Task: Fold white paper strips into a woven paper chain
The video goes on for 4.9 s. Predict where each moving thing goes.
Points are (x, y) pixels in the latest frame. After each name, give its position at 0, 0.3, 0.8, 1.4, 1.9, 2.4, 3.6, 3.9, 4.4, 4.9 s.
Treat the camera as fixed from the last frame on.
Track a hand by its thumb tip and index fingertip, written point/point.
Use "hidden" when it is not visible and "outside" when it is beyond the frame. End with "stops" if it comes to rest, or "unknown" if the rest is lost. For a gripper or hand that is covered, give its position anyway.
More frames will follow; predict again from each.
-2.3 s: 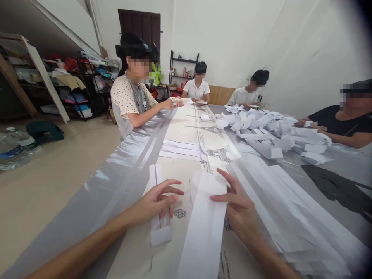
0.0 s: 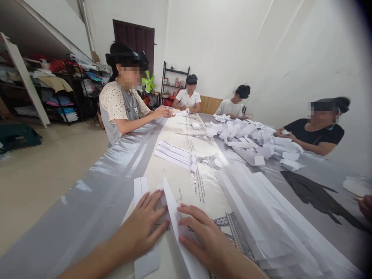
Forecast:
white paper strip: (180, 231) (177, 230) (180, 234) (181, 234) (178, 227) (175, 232) (176, 233) (178, 232) (172, 228) (169, 224)
left hand: (165, 222)/(175, 204) (167, 223)/(177, 202) (163, 214)/(166, 199) (169, 222)/(175, 200) (159, 201)/(160, 186) (158, 202)/(159, 195) (162, 193)/(155, 207) (159, 191)/(152, 203) (152, 193)/(146, 200) (151, 192)/(154, 190)
right hand: (184, 240)/(176, 224) (183, 245)/(171, 214) (183, 247)/(173, 216) (182, 249)/(174, 217) (189, 259)/(174, 224) (189, 267)/(171, 229) (175, 229)/(171, 218) (178, 227)/(176, 210) (180, 235)/(166, 215) (181, 237)/(166, 219)

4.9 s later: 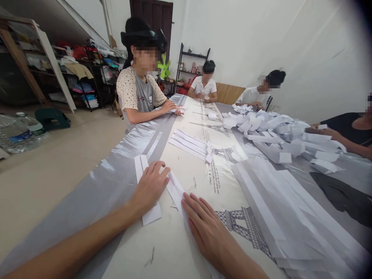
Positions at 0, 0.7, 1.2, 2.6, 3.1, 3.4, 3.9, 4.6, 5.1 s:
white paper strip: (183, 208) (188, 218) (189, 219) (195, 227) (190, 222) (189, 223) (188, 223) (186, 219) (186, 220)
left hand: (166, 177)/(169, 175) (176, 190)/(179, 183) (177, 190)/(178, 182) (177, 192)/(180, 187) (179, 198)/(178, 182) (179, 199)/(179, 182) (177, 198)/(178, 179) (176, 201)/(183, 183) (177, 201)/(181, 186)
right hand: (194, 220)/(180, 203) (195, 220)/(181, 203) (193, 229)/(184, 207) (195, 227)/(184, 214) (196, 230)/(182, 213) (197, 229)/(182, 214) (197, 230)/(181, 215) (209, 247)/(199, 248) (187, 208)/(179, 202)

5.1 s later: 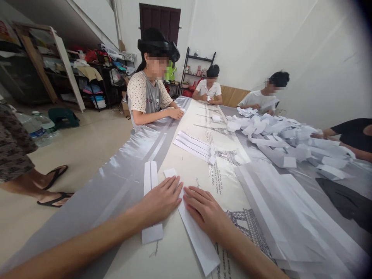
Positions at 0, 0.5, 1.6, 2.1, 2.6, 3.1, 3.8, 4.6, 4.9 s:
white paper strip: (188, 217) (188, 217) (188, 207) (197, 206) (203, 205) (224, 191) (197, 193) (203, 195) (209, 206)
left hand: (181, 199)/(184, 185) (181, 197)/(180, 180) (179, 193)/(180, 177) (178, 191)/(187, 194) (180, 201)/(187, 203) (170, 186)/(179, 188) (170, 184)/(174, 187) (195, 198)/(186, 218) (189, 199)/(183, 211)
right hand: (190, 206)/(182, 200) (189, 205)/(181, 199) (197, 207)/(195, 202) (209, 206)/(202, 204) (206, 204)/(201, 211) (219, 192)/(214, 199) (221, 196)/(218, 201) (219, 187)/(209, 180) (215, 191)/(211, 181)

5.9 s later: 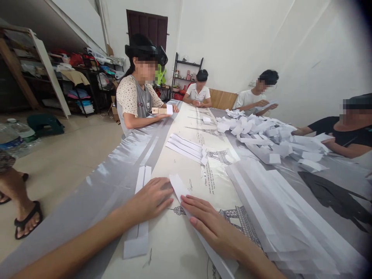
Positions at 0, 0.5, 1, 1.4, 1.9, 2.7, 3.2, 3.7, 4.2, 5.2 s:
white paper strip: (194, 217) (193, 219) (190, 215) (190, 216) (192, 217) (191, 216) (192, 215) (186, 211) (184, 207) (182, 203)
left hand: (172, 199)/(175, 195) (170, 197)/(173, 196) (169, 194)/(172, 194) (168, 193)/(172, 193) (178, 206)/(181, 193) (178, 209)/(180, 192) (177, 207)/(181, 192) (177, 200)/(174, 191) (179, 199)/(172, 187) (176, 196)/(170, 181)

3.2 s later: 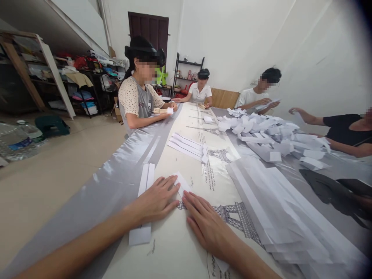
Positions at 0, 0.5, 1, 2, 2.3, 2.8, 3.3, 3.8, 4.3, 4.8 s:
white paper strip: (192, 209) (187, 206) (185, 202) (183, 198) (183, 198) (181, 194) stops
left hand: (178, 202)/(182, 188) (178, 195)/(176, 187) (180, 194)/(174, 184) (177, 191)/(172, 177) (179, 195)/(171, 177) (176, 192)/(164, 175) (180, 195)/(165, 175) (180, 194)/(165, 176) (169, 179)/(164, 174) (165, 173)/(164, 173)
right hand: (191, 218)/(181, 198) (185, 213)/(177, 198) (192, 211)/(178, 199) (196, 211)/(181, 203) (196, 210)/(182, 204) (196, 217)/(202, 224) (197, 216)/(203, 224) (204, 220)/(184, 208) (201, 225)/(186, 210) (200, 220)/(192, 221)

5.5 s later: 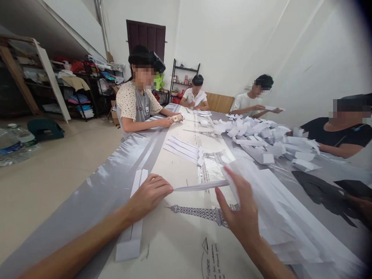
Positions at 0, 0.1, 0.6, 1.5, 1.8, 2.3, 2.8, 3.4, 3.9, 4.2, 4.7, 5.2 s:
white paper strip: (196, 187) (193, 175) (203, 219) (199, 229) (195, 227) (190, 221) (191, 222) (186, 216) (184, 216) (177, 214) (179, 209) (178, 206)
left hand: (169, 189)/(171, 196) (170, 185)/(169, 195) (191, 225)/(182, 240) (178, 214)/(184, 202) (177, 215)/(184, 196) (176, 214)/(183, 197) (178, 214)/(186, 194) (174, 203)/(180, 192) (169, 196)/(172, 189) (170, 195)/(165, 186) stops
right hand: (222, 190)/(226, 172) (224, 188)/(234, 167) (197, 198)/(196, 198) (192, 212)/(188, 193) (190, 216)/(183, 197) (180, 222)/(179, 195) (181, 222)/(180, 195) (189, 214)/(178, 202) (186, 225)/(178, 209) (182, 232)/(172, 214) (190, 222)/(179, 209) (194, 223)/(181, 223)

